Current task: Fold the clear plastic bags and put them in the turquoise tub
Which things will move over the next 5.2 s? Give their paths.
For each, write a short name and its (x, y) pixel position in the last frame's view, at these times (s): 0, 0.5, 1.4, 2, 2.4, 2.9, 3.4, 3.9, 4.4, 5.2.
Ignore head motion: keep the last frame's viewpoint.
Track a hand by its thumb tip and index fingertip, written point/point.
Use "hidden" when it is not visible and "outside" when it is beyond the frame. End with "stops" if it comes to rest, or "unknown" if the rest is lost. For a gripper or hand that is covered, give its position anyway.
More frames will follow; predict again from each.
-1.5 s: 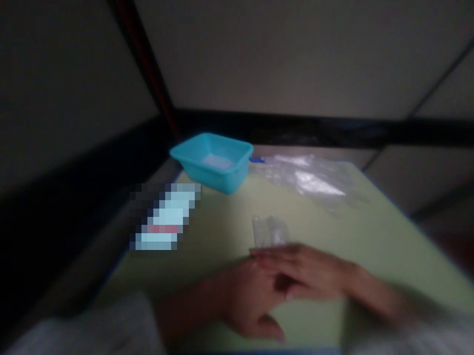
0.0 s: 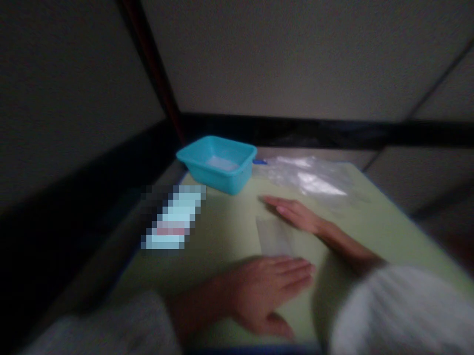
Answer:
small clear plastic bag: (276, 241) (269, 248) (282, 236) (284, 236) (283, 232) (285, 236) (282, 229) (281, 228) (283, 226) (285, 235)
right hand: (276, 212)/(261, 200) (270, 253)/(250, 229) (273, 224)/(260, 207) (298, 237)/(285, 211) (299, 304)/(271, 252) (310, 263)/(300, 254) (303, 261)/(307, 266) (304, 260)/(308, 268) (302, 263)/(309, 269) (305, 251)/(302, 254)

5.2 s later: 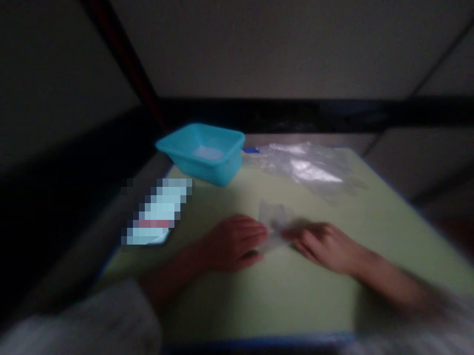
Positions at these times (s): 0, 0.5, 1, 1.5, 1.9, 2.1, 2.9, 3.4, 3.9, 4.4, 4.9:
small clear plastic bag: (276, 226) (277, 223) (277, 217) (275, 219) (268, 218) (268, 217) (269, 218) (274, 225) (275, 223) stops
left hand: (262, 259)/(272, 239) (262, 232)/(262, 240) (262, 227)/(258, 201) (260, 222)/(256, 193) (260, 221)/(256, 193) (260, 221)/(257, 193) (262, 223)/(258, 194) (272, 240)/(279, 211) (276, 246)/(276, 215) (274, 247)/(275, 217) (271, 245)/(273, 214)
right hand: (296, 242)/(293, 245) (295, 235)/(295, 227) (287, 221)/(293, 206) (292, 214)/(294, 200) (277, 238)/(270, 216) (272, 247)/(267, 214) (271, 250)/(268, 214) (275, 253)/(272, 209) (273, 254)/(272, 210) (275, 255)/(273, 211) (278, 251)/(277, 207)

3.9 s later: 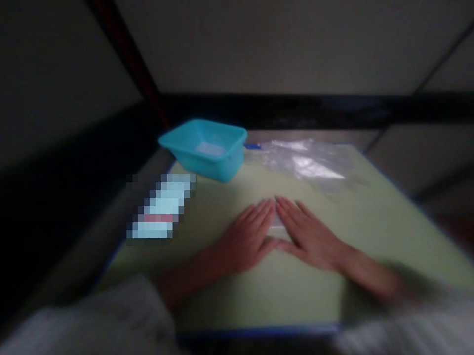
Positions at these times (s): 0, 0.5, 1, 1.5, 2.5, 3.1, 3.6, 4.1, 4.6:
left hand: (278, 241)/(278, 211) (276, 242)/(277, 212) (273, 240)/(275, 210) (273, 240)/(275, 213) (270, 234)/(273, 206) (270, 238)/(272, 209) (268, 241)/(274, 210) (267, 246)/(273, 210) (266, 247)/(274, 212)
right hand: (275, 248)/(274, 206) (278, 250)/(275, 206) (280, 245)/(280, 203) (272, 253)/(270, 210) (280, 246)/(278, 203) (275, 252)/(272, 208) (275, 251)/(272, 208) (275, 251)/(272, 208) (292, 229)/(285, 227)

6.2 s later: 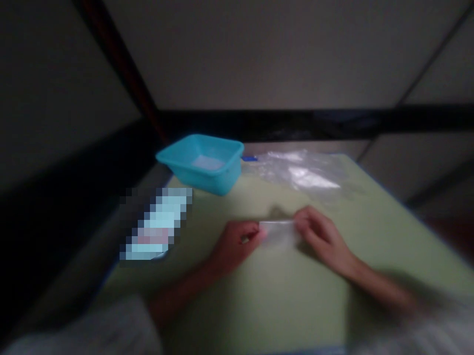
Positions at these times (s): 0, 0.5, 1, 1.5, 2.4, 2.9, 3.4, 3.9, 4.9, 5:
small clear plastic bag: (278, 232) (279, 234) (280, 235) (278, 237) (278, 232) (279, 233) (277, 231) (269, 210) (264, 214) (265, 213)
left hand: (264, 233)/(260, 247) (270, 234)/(268, 243) (267, 232)/(270, 218) (270, 238)/(271, 225) (272, 239)/(272, 218) (271, 241)/(268, 211) unknown
right hand: (297, 224)/(297, 229) (285, 234)/(277, 225) (285, 230)/(277, 223) (282, 238)/(274, 225) (284, 238)/(275, 215) (284, 239)/(277, 209) (283, 232)/(276, 219) (272, 212)/(271, 200) stops

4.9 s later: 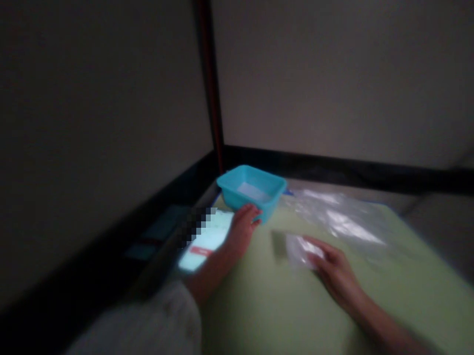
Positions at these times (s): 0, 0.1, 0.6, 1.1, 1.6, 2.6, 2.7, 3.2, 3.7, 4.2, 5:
small clear plastic bag: (302, 252) (303, 251) (341, 236) (365, 232) (307, 244) (303, 256) stops
turquoise plastic tub: (253, 192) (252, 192) (274, 196) (314, 230) (320, 240) (324, 243) stops
left hand: (256, 208)/(251, 207) (254, 206)/(250, 208) (258, 211)/(257, 210) (273, 236)/(279, 228) (276, 243)/(283, 237) (277, 247)/(286, 242) stops
right hand: (308, 253)/(305, 240) (310, 253)/(306, 239) (346, 228)/(342, 218) (371, 221)/(369, 207) (326, 238)/(317, 246) (300, 245)/(293, 246) (301, 243)/(293, 244) (300, 240)/(295, 249) (300, 239)/(293, 244) (302, 242)/(291, 242) (302, 245)/(298, 228)

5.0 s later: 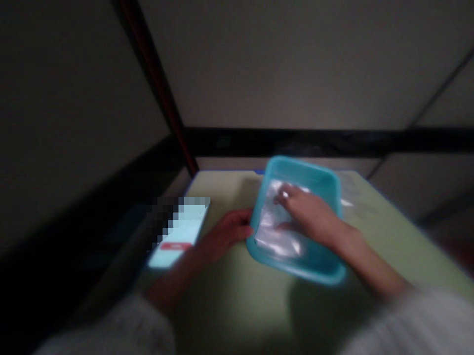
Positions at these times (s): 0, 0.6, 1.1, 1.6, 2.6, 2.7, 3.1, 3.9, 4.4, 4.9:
right hand: (281, 222)/(276, 207) (281, 220)/(281, 212) (280, 216)/(279, 217) (280, 222)/(280, 218) (286, 238)/(271, 217) (285, 235)/(272, 220) (279, 233)/(273, 238) (292, 246)/(263, 254) (300, 244)/(276, 246) (303, 245)/(281, 251)

